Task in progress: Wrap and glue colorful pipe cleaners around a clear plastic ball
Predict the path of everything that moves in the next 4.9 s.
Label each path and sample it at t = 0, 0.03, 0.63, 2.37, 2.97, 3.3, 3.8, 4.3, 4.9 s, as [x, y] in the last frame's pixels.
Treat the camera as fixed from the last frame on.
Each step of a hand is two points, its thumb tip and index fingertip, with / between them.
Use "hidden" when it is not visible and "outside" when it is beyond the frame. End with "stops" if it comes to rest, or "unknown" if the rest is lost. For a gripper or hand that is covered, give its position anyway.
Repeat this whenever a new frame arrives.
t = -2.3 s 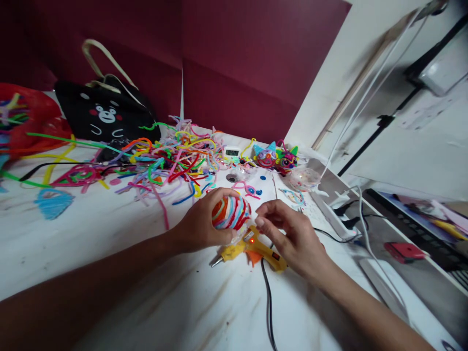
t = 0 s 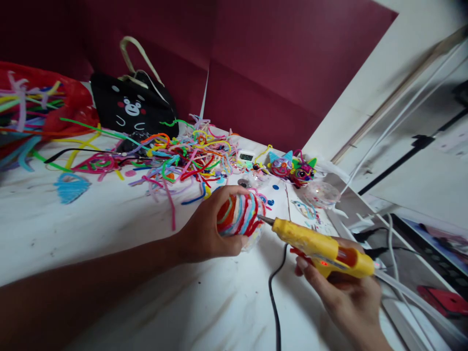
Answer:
plastic dome wrapped in colorful pipe cleaners: [241, 217] [241, 217] [240, 214] [241, 225] [243, 226] [243, 226] [243, 227] [243, 226] [244, 230]
yellow hot glue gun: [320, 250] [320, 249] [319, 259] hidden [319, 265] [316, 270] [318, 265] [320, 270] [322, 257]
left hand: [242, 239]/[248, 196] [242, 239]/[248, 196] [242, 238]/[246, 197] [246, 240]/[249, 204] [249, 241]/[250, 204] stops
right hand: [301, 261]/[322, 247] [301, 262]/[323, 248] [304, 270]/[319, 263] unknown

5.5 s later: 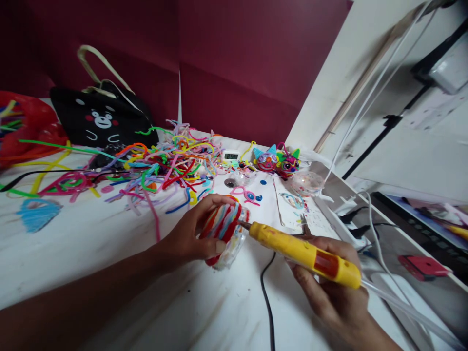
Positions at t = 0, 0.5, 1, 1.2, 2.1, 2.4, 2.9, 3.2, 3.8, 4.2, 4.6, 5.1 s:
plastic dome wrapped in colorful pipe cleaners: [224, 230] [225, 230] [222, 229] [222, 229] [213, 208] [219, 215] [223, 225] [224, 228] [225, 230] [227, 236] stops
yellow hot glue gun: [304, 254] [304, 259] [303, 264] [303, 266] [275, 241] [258, 250] [253, 250] stops
left hand: [227, 248]/[232, 208] [227, 249]/[231, 207] [228, 247]/[231, 206] [226, 245]/[230, 206] [219, 229]/[219, 192] [220, 235]/[224, 195] [226, 245]/[233, 206] [223, 248]/[234, 209] [223, 250]/[236, 211] [224, 257]/[239, 216] [231, 252]/[238, 212] [229, 257]/[240, 215]

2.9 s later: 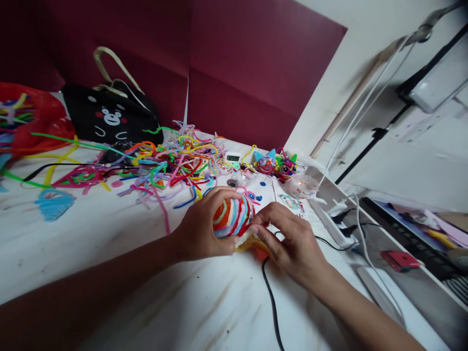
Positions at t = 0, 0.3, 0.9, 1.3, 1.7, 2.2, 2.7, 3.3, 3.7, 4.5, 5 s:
plastic dome wrapped in colorful pipe cleaners: [233, 216] [234, 219] [235, 222] [237, 226] [235, 226] [235, 225] [235, 225] [240, 209] [232, 201] [216, 193] [222, 202]
left hand: [234, 236]/[243, 201] [231, 238]/[243, 203] [231, 240]/[245, 205] [232, 246]/[247, 210] [239, 241]/[244, 207] [237, 245]/[247, 209] [235, 242]/[248, 208] [245, 231]/[237, 191] [232, 219]/[235, 183] [203, 178]/[231, 191] [212, 185]/[228, 187]
right hand: [255, 227]/[252, 231] [253, 225]/[253, 230] [249, 230]/[267, 215] [253, 233]/[272, 212] [247, 233]/[269, 216] [245, 241]/[266, 218] [244, 244]/[264, 221] [260, 222]/[271, 213] [271, 234]/[280, 222] [295, 227]/[297, 223] [297, 230]/[289, 238]

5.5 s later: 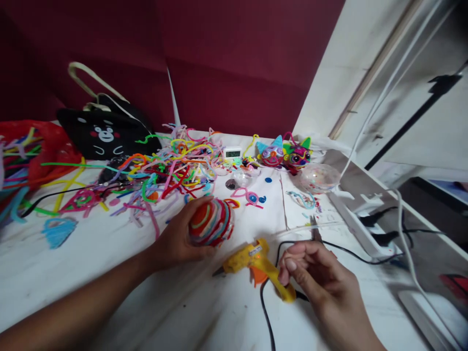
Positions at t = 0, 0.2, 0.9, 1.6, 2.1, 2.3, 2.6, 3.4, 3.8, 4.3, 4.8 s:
plastic dome wrapped in colorful pipe cleaners: [211, 222] [208, 225] [205, 239] stops
light blue pipe cleaner: hidden hidden hidden hidden hidden hidden hidden hidden hidden [204, 178] [188, 192]
left hand: [212, 251]/[209, 199] [211, 252]/[212, 201] [199, 211]/[200, 187] [190, 202]/[200, 201] [192, 194]/[193, 195] [191, 195]/[194, 197] [187, 191]/[187, 194] [166, 170]/[167, 171] [167, 173]/[166, 171] [170, 178]/[174, 177] [190, 193]/[200, 186]
right hand: [288, 259]/[288, 256] [282, 263]/[286, 255] [257, 219]/[260, 219] [244, 197]/[250, 196] [238, 197]/[243, 195] [233, 199]/[235, 196] [230, 195]/[228, 194] [189, 202]/[190, 205] [169, 207]/[173, 202] [200, 182]/[207, 176] [184, 198]/[187, 205]

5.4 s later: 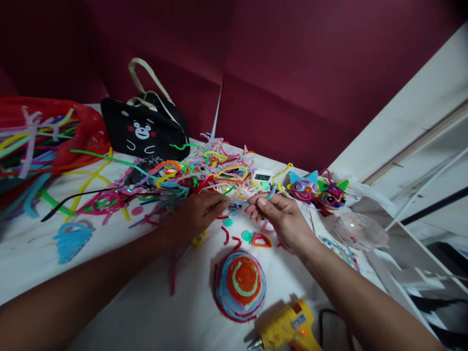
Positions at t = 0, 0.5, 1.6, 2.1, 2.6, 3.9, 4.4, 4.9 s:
light blue pipe cleaner: [256, 201] [264, 203] [304, 254] [318, 249] [333, 225] [389, 197] [359, 250] [342, 251]
pink pipe cleaner: hidden hidden outside outside [318, 273] [292, 248] [293, 246] [291, 238]
left hand: [228, 205]/[231, 210] [242, 214]/[246, 212] [291, 248]/[288, 263] [318, 246]/[305, 256] [319, 295]/[300, 315] [283, 266]/[277, 287] [286, 260]/[275, 279] [283, 243]/[278, 254]
right hand: [257, 199]/[250, 204] [285, 199]/[276, 196] [322, 252]/[313, 252] [339, 237]/[331, 236] [359, 210]/[348, 209] [409, 164]/[416, 181] [313, 244]/[307, 234] [305, 246]/[306, 254]

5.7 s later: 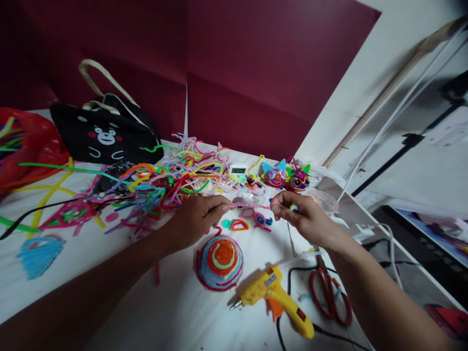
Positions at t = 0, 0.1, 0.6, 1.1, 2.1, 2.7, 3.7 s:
light blue pipe cleaner: [295, 210] [297, 208] [309, 230] [309, 229] [302, 229] [290, 227] [273, 208]
pink pipe cleaner: [250, 206] [253, 205] [251, 200] [250, 197] [247, 191] [234, 186] [229, 176]
left hand: [231, 206]/[230, 218] [229, 206]/[228, 217] [221, 200]/[220, 210] [217, 195]/[216, 202] [216, 190]/[212, 193] [203, 178]/[201, 179] [204, 179]/[201, 181]
right hand: [274, 210]/[275, 215] [276, 207]/[278, 213] [278, 200]/[284, 208] [283, 197]/[289, 206] [281, 195]/[291, 205] [277, 213]/[276, 200] [264, 207]/[268, 206]

